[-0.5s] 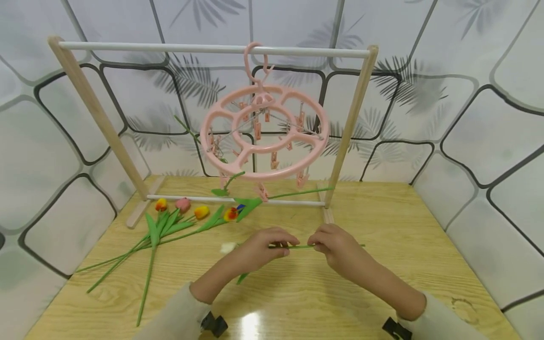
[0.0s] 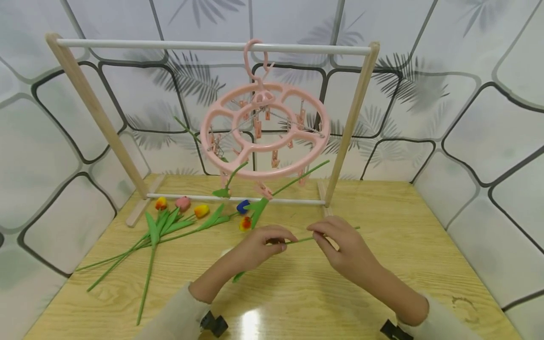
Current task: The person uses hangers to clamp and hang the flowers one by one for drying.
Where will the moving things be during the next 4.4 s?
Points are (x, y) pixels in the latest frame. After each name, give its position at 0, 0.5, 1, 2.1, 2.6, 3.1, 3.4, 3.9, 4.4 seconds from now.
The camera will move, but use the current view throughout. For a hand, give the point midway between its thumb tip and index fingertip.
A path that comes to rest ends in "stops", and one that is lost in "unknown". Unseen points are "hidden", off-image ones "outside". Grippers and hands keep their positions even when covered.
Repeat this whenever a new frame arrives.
white tulip with green stem: (285, 244) (285, 229) (285, 228) (288, 229) (296, 226) (302, 223) (306, 220) (311, 217) (322, 209)
left hand: (292, 243) (292, 228) (289, 223) (280, 214) (280, 214) (278, 209) (278, 187) (283, 169) (277, 174)
right hand: (309, 235) (307, 242) (291, 232) (287, 225) (293, 219) (299, 214) (305, 210) (309, 207) (322, 200)

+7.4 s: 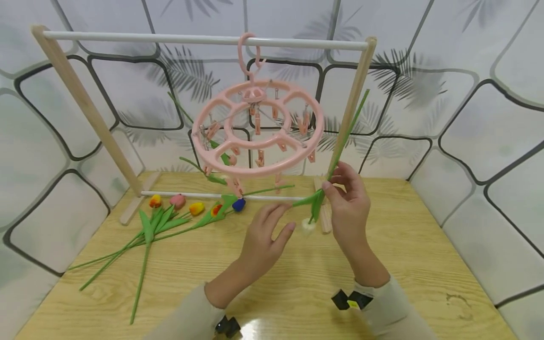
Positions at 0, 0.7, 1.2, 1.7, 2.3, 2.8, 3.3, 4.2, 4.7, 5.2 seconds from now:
white tulip with green stem: (326, 180) (331, 179) (333, 178) (333, 179) (325, 181) (315, 185) (310, 188) (307, 188) stops
left hand: (293, 214) (292, 191) (289, 189) (294, 181) (296, 184) (295, 182) (290, 181) (283, 177) stops
right hand: (328, 173) (334, 169) (335, 169) (334, 169) (325, 173) (314, 177) (310, 179) (307, 184) stops

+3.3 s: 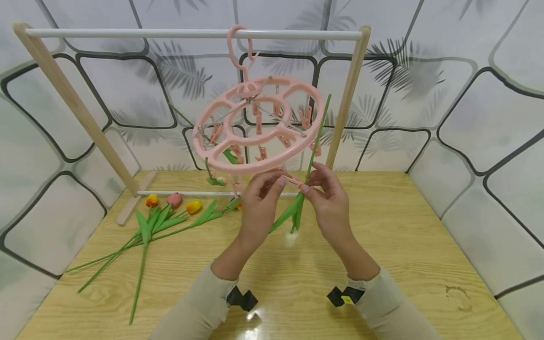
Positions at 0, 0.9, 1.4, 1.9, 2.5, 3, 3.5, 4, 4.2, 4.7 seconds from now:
white tulip with green stem: (305, 185) (302, 185) (303, 184) (301, 185) (293, 184) (292, 188) (282, 191) (276, 194) (270, 196) (270, 196)
left hand: (285, 178) (277, 174) (279, 176) (279, 174) (274, 172) (275, 174) (268, 177) (256, 193) (255, 207) (212, 228)
right hand: (305, 176) (303, 180) (303, 179) (301, 180) (299, 180) (302, 179) (309, 175) (312, 172) (319, 162) (317, 134)

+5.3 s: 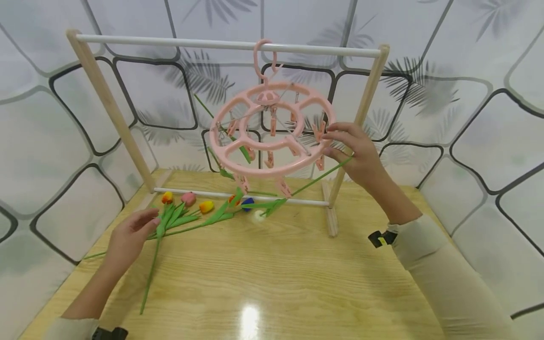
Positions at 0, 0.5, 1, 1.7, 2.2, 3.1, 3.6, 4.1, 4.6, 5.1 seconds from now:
orange-yellow tulip with green stem: (159, 243) (159, 243) (159, 244) (159, 243) (160, 242) (195, 261) (220, 273) (245, 271) (267, 257) (279, 242)
left hand: (160, 215) (158, 232) (160, 240) (162, 240) (162, 241) (196, 263) (221, 273) (246, 272) (269, 258) (283, 244)
right hand: (322, 145) (317, 148) (314, 151) (312, 157) (312, 158) (311, 156) (313, 155) (331, 150) (363, 166) (334, 202)

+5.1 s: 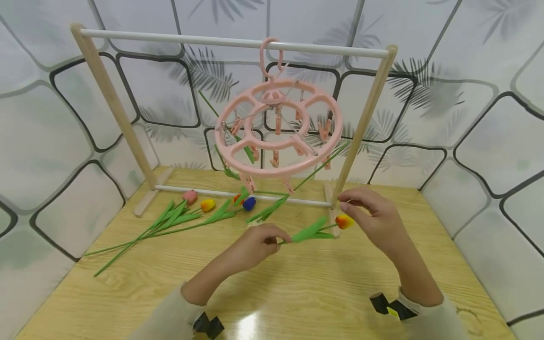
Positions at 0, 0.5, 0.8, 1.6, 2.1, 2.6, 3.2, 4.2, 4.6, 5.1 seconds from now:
orange-yellow tulip with green stem: (282, 243) (296, 240) (295, 241) (299, 242) (317, 231) (322, 229) (307, 230) (299, 233) stops
left hand: (286, 244) (292, 242) (290, 243) (286, 236) (267, 211) (294, 226) (306, 229) (303, 226) stops
right hand: (338, 203) (300, 234) (295, 241) (293, 244) (312, 231) (319, 225) (309, 222) (315, 212) (323, 205) (355, 175)

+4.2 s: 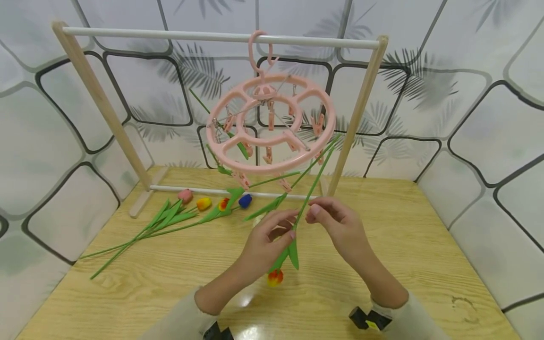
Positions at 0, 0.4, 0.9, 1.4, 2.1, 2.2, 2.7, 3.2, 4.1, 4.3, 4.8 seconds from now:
pink round clip hanger: (271, 119) (271, 119) (271, 119) (271, 119) (265, 119) (264, 120) (264, 121) (265, 123) (258, 122) stops
orange-yellow tulip with green stem: (294, 230) (294, 230) (294, 232) (296, 235) (296, 236) (296, 236) (297, 235) (296, 235) (299, 241) (300, 243) (302, 247)
left hand: (298, 223) (298, 221) (297, 223) (300, 225) (301, 227) (301, 227) (302, 227) (302, 228) (306, 236) (307, 238) (310, 242)
right hand: (310, 208) (317, 201) (349, 170) (342, 135) (323, 139) (321, 142) (313, 151) (302, 156) (269, 163) (262, 164) (251, 167)

